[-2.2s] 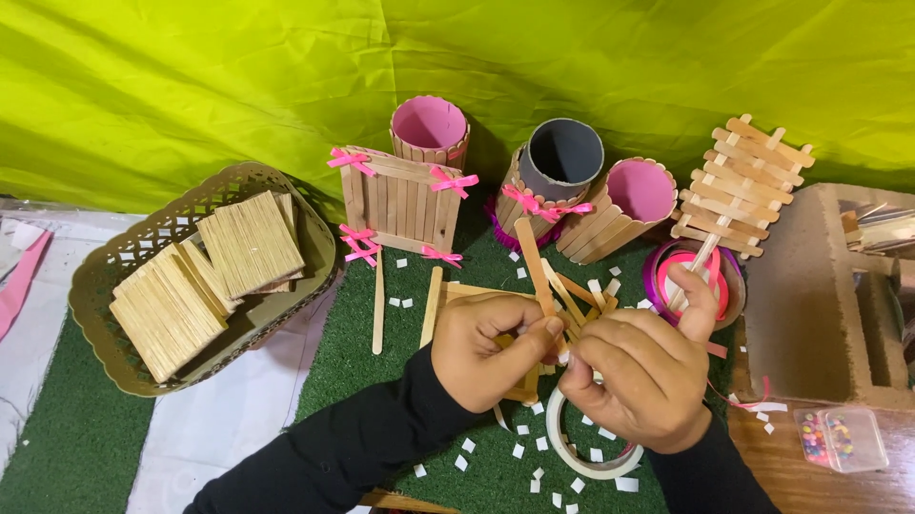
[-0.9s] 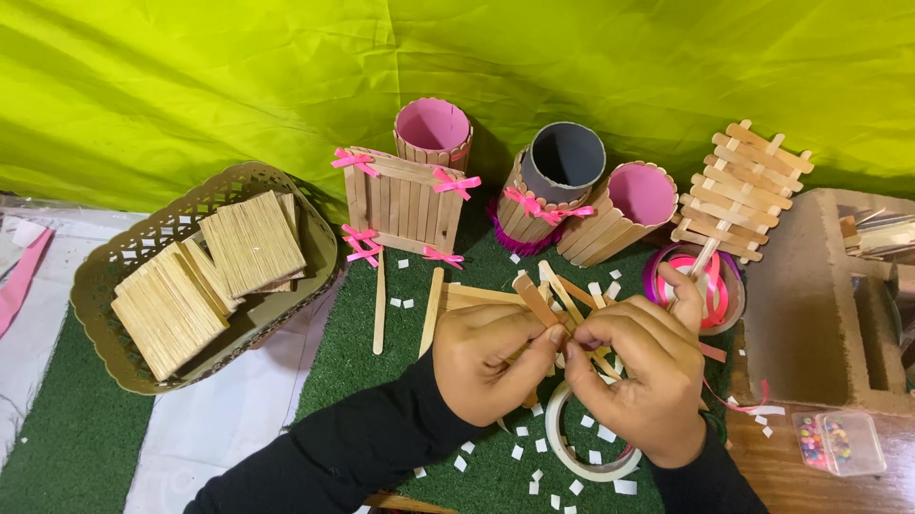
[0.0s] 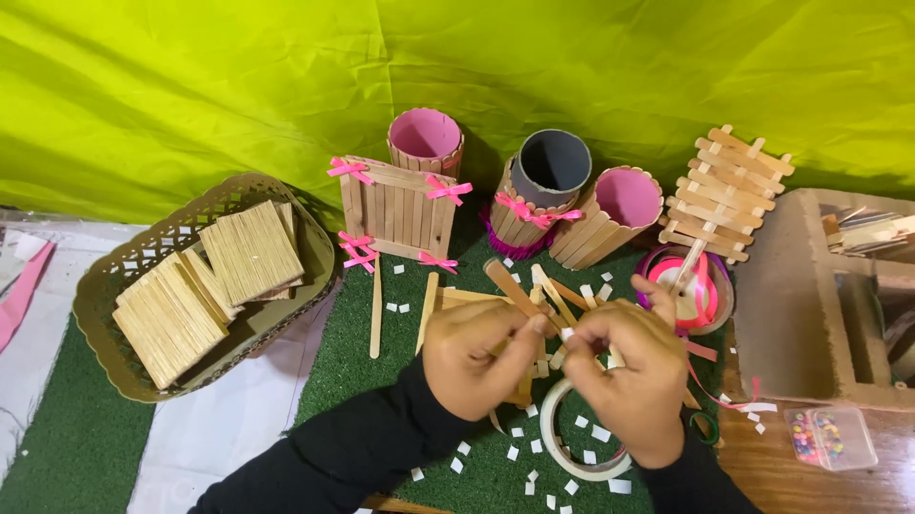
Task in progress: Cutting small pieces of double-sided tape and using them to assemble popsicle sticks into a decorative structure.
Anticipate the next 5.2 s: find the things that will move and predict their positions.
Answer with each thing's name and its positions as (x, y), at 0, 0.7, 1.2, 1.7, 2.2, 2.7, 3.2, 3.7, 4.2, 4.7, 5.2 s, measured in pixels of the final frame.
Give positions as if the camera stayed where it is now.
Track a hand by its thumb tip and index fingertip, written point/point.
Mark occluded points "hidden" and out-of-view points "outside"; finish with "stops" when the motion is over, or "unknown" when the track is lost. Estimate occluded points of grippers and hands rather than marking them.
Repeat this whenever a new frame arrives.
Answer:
orange-tan popsicle stick: (523, 298) (564, 290) (611, 311) (525, 290) (467, 343) (465, 362) stops
left hand: (536, 327)/(537, 333) (565, 325)/(564, 262) (532, 345)/(531, 285) (466, 319)/(467, 299) (412, 327)/(412, 311) (417, 378)/(410, 348) (415, 374)/(410, 352) (415, 376)/(409, 356) stops
right hand: (572, 339)/(579, 350) (605, 311)/(586, 295) (577, 336)/(576, 319) (524, 319)/(511, 308) (495, 358)/(487, 351) (491, 360)/(481, 364) stops

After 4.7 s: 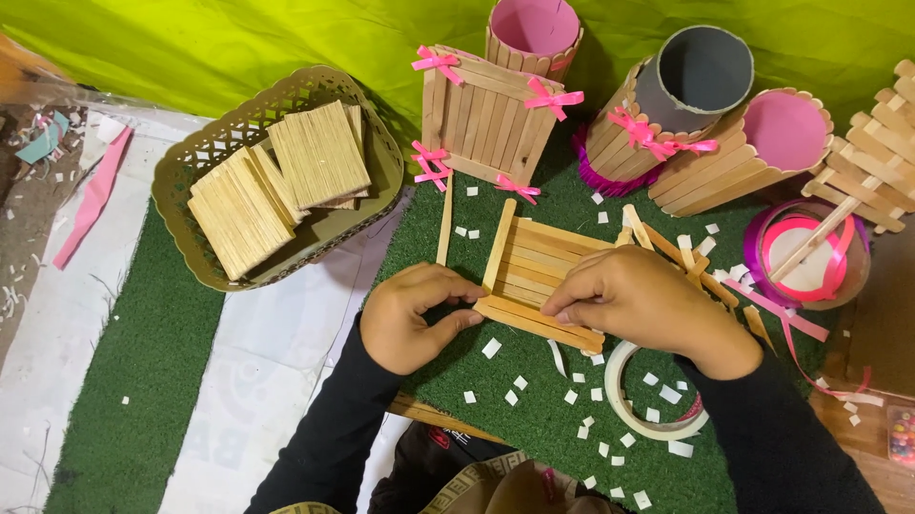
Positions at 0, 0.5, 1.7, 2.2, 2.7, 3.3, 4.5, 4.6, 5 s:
pale popsicle stick: hidden hidden hidden (678, 222) (696, 271) (719, 274) (714, 300) (718, 303) (723, 316)
left hand: (482, 318)/(478, 298) (480, 317)/(477, 301) (463, 317)/(458, 273) (679, 179)/(675, 160) (712, 258)/(733, 240) (685, 297)/(724, 271) (699, 319)/(726, 297) (707, 323)/(738, 300) (693, 342)/(741, 320)
right hand: (569, 319)/(553, 318) (567, 320)/(552, 322) (693, 279)/(687, 259) (682, 256)/(696, 249) (705, 287)/(707, 286) (722, 277)/(743, 264) (730, 292)/(747, 288) (733, 291)/(751, 296) (746, 297)/(766, 305)

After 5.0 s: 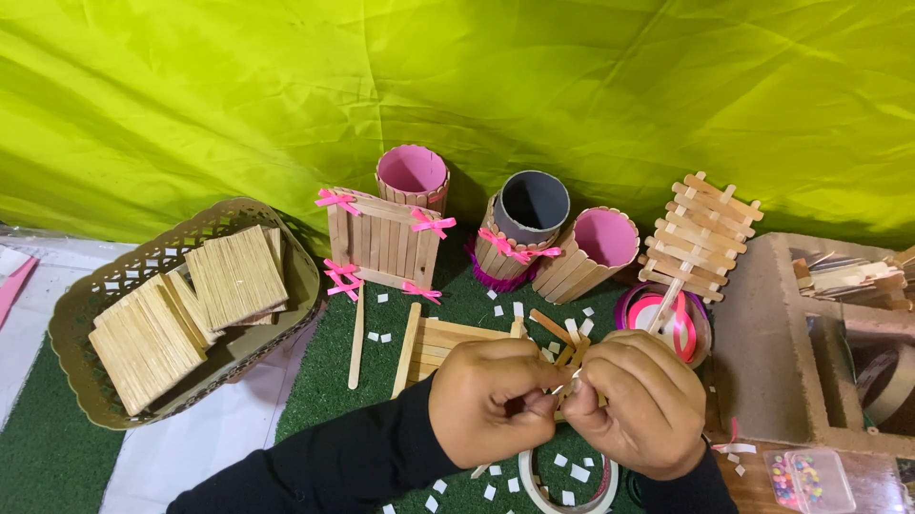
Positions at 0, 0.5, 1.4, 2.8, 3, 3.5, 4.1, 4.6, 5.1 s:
pale popsicle stick: (560, 385) (557, 379) (558, 377) (572, 397) (576, 402) (569, 391) stops
left hand: (544, 410)/(570, 387) (539, 401)/(563, 382) (542, 397)/(544, 394) (554, 413)/(568, 403) (551, 421)/(575, 410) (555, 411)/(566, 398) (555, 406)/(572, 386) stops
right hand: (574, 368)/(585, 374) (572, 377)/(585, 369) (569, 381)/(576, 371) (580, 381)/(592, 393) (579, 389)/(596, 400) (573, 412)/(590, 385) (573, 395)/(587, 385) (568, 390)/(578, 381) (573, 388)/(584, 389)

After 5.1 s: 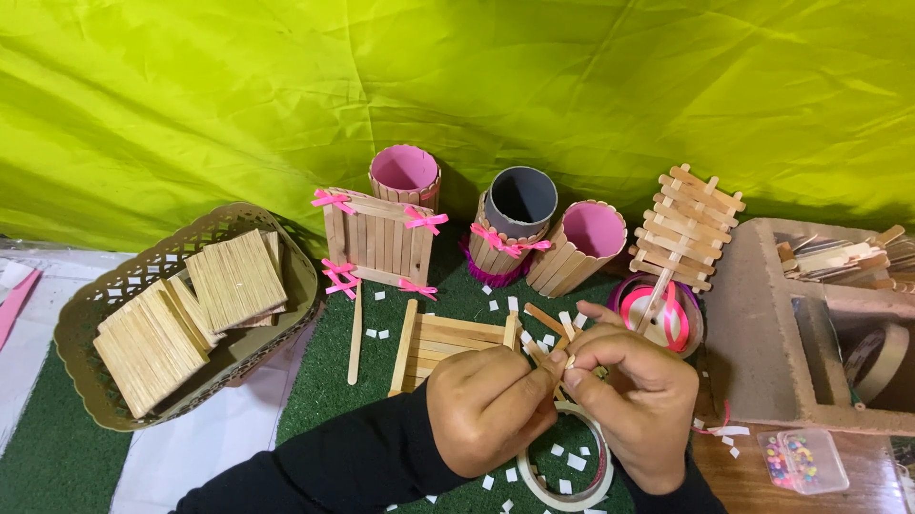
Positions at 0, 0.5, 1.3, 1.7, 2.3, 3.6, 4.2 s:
pale popsicle stick: (562, 374) (559, 373) (522, 350) (526, 322) (521, 310) (529, 319) (529, 315)
left hand: (549, 393)/(560, 372) (546, 390)/(553, 377) (516, 334)/(518, 318) (517, 332)/(518, 313) (520, 339)/(517, 337) (524, 343)/(518, 351) (527, 342)/(521, 353)
right hand: (566, 377)/(576, 377) (570, 375)/(575, 374) (619, 324)/(604, 307) (533, 392)/(540, 371) (529, 373)/(537, 367) (524, 370)/(532, 373) (533, 369)/(540, 376)

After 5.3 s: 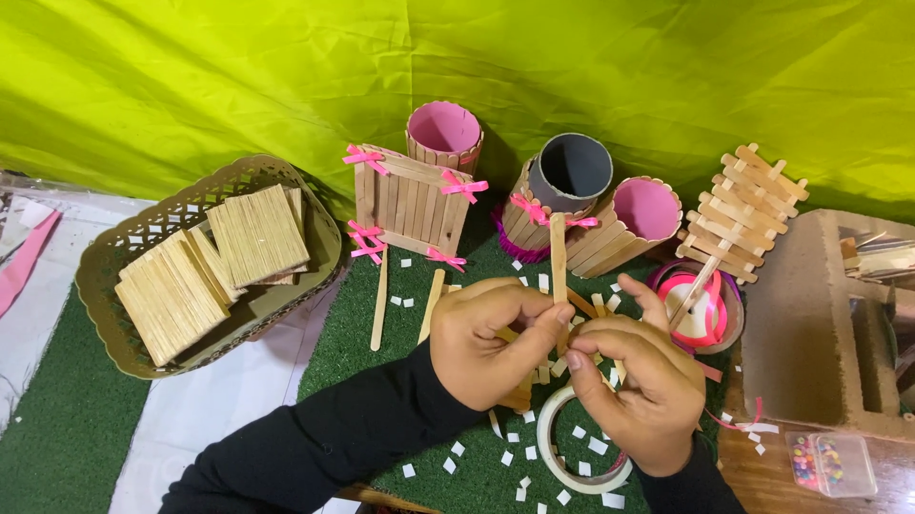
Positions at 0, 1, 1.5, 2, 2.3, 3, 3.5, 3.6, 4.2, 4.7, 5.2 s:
pale popsicle stick: (559, 286) (571, 304) (559, 264) (600, 381) (551, 331) (465, 357) stops
left hand: (561, 320)/(556, 322) (572, 328)/(566, 331) (545, 296)/(555, 302) (581, 405)/(575, 414) (459, 337)/(467, 326) (403, 348)/(406, 341) (404, 350)/(409, 343) (404, 350)/(408, 343) (403, 351)/(408, 344) (404, 351)/(409, 344) (417, 376)/(414, 342)
right hand: (565, 352)/(577, 347) (577, 357)/(583, 366) (662, 322)/(670, 275) (610, 376)/(592, 369) (569, 332)/(554, 323) (476, 347)/(463, 352) (479, 354)/(463, 356) stops

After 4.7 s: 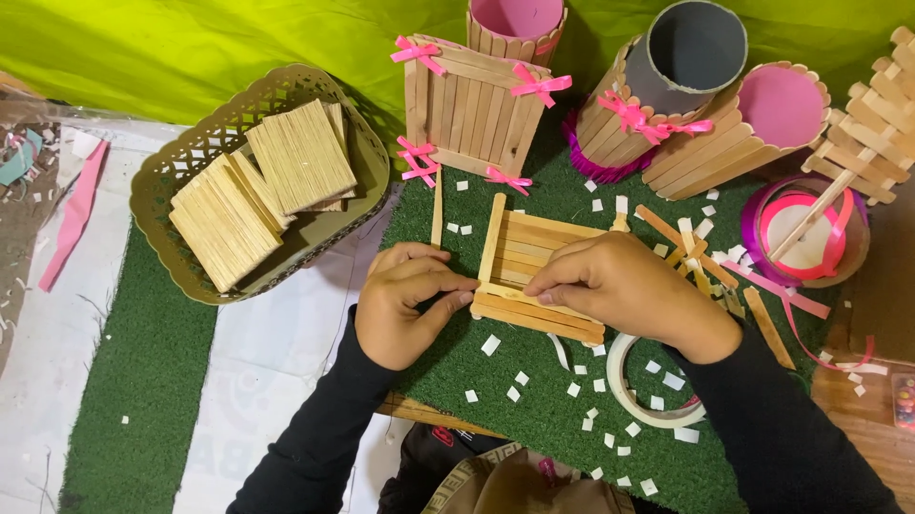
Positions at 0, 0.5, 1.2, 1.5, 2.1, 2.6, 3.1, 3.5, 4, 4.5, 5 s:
pale popsicle stick: (539, 301) (540, 302) (539, 303) (544, 303) (563, 311) stops
pale popsicle stick with taped ends: hidden hidden hidden hidden hidden hidden hidden hidden (752, 292) (756, 301) (721, 317)
left hand: (469, 289)/(474, 282) (484, 316)/(480, 279) (484, 316)/(477, 286) (482, 316)/(481, 278) (480, 322)/(477, 289) (472, 314)/(465, 303) (459, 299)/(463, 301) (673, 191)/(659, 156) (704, 278)/(710, 256) (706, 341)/(731, 319) (689, 353)/(755, 302)
right hand: (547, 295)/(528, 298) (548, 296)/(530, 300) (547, 295)/(528, 300) (554, 289)/(531, 293) (610, 274)/(593, 276) (725, 292)/(715, 282) (742, 275)/(735, 261) (716, 269)/(703, 260) (836, 274)/(844, 267) (796, 315)/(834, 319) (745, 320)/(821, 390)

